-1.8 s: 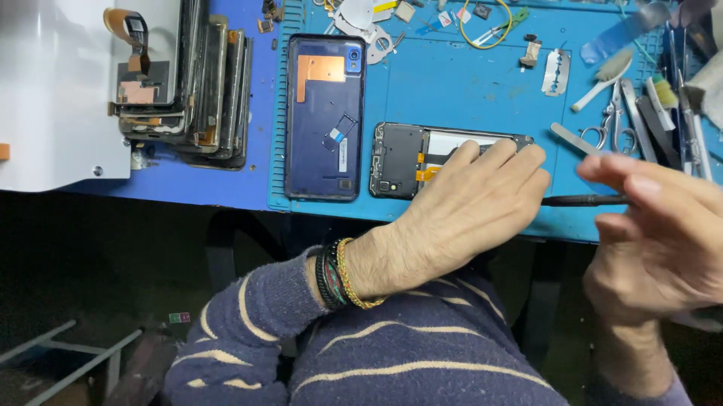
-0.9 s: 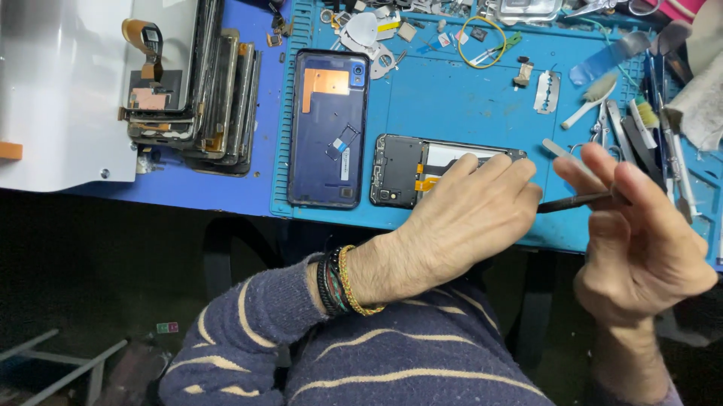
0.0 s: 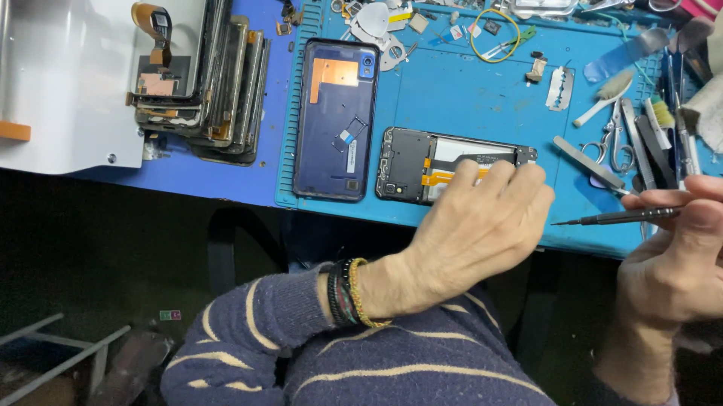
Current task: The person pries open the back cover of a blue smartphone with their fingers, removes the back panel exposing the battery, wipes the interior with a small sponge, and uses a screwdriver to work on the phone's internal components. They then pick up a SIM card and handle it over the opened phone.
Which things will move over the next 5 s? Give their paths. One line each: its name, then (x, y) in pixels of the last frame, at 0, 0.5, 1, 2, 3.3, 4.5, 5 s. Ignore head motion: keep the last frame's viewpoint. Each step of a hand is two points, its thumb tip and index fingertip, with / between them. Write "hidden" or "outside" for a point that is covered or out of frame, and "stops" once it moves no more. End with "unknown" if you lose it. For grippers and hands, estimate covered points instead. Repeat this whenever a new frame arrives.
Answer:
black precision screwdriver: (633, 215) (622, 214) (622, 216) (554, 224) (580, 215) (591, 214) (659, 202)
left hand: (522, 208)/(513, 208) (335, 124)/(329, 118) (466, 206)/(477, 177) (559, 241)/(560, 206) (522, 217)/(531, 203) (522, 216)/(526, 202) (519, 209)/(512, 202)
right hand: outside (690, 210)/(664, 194) (670, 209)/outside (580, 214)/(591, 217) (598, 203)/(631, 185) (599, 216)/(652, 188) (679, 201)/outside

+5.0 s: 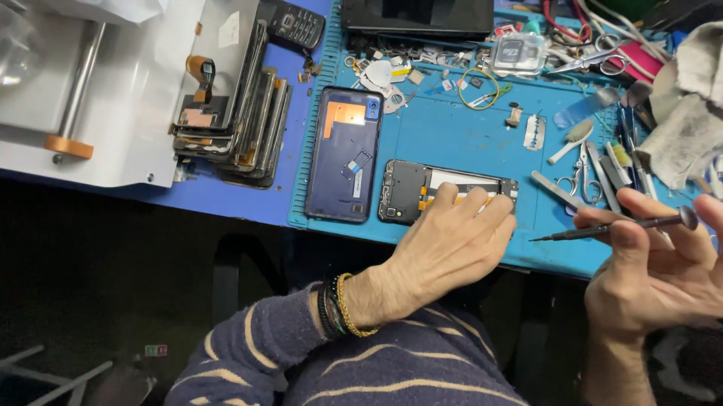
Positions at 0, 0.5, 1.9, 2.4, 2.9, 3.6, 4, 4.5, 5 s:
black precision screwdriver: (610, 229) (607, 228) (555, 207) (559, 199) (556, 198) (565, 188) (616, 207) (595, 225) (605, 211)
left hand: (495, 236)/(488, 229) (358, 149)/(353, 144) (513, 221)/(524, 189) (543, 220)/(540, 171) (507, 206)/(513, 191) (508, 207)/(514, 192) (511, 209)/(508, 206) (414, 181)/(417, 179) (342, 156)/(339, 141)
right hand: (624, 228)/(691, 210) (628, 220)/(635, 206) (575, 206)/(629, 200) (574, 193)/(615, 185) (577, 183)/(596, 168) (587, 182)/(600, 166) (640, 205)/(652, 194) (653, 222)/(638, 207) (648, 204)/(638, 196)

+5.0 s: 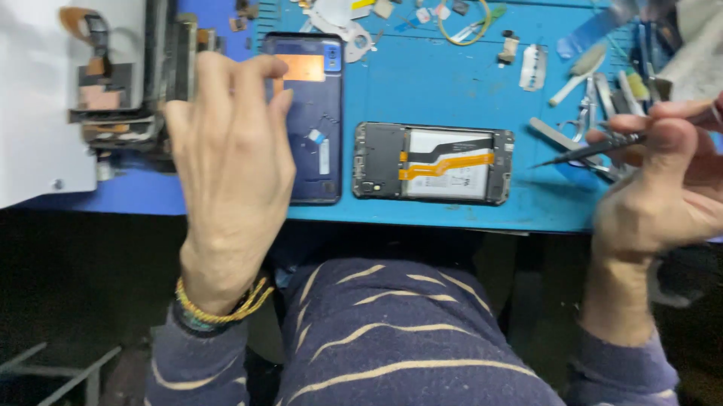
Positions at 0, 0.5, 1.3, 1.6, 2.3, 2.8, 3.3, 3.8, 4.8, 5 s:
black precision screwdriver: (616, 143) (578, 139) (550, 137) (561, 127) (554, 134) (554, 123) (593, 134) (620, 151) (569, 159) (569, 159)
left hand: (287, 100)/(279, 80) (467, 167)/(473, 136) (520, 162)/(505, 129) (486, 149)/(491, 140) (485, 146)/(485, 142) (487, 148)/(486, 145) (491, 149)/(487, 149) (402, 127)/(400, 124) (395, 109)/(382, 81) (397, 119)/(386, 79)
right hand: (672, 132)/(658, 122) (604, 120)/(661, 109) (575, 117)/(607, 114) (582, 109)/(598, 89) (587, 109)/(608, 84) (579, 107)/(604, 75) (603, 114)/(644, 89) (653, 141)/(698, 103) outside outside

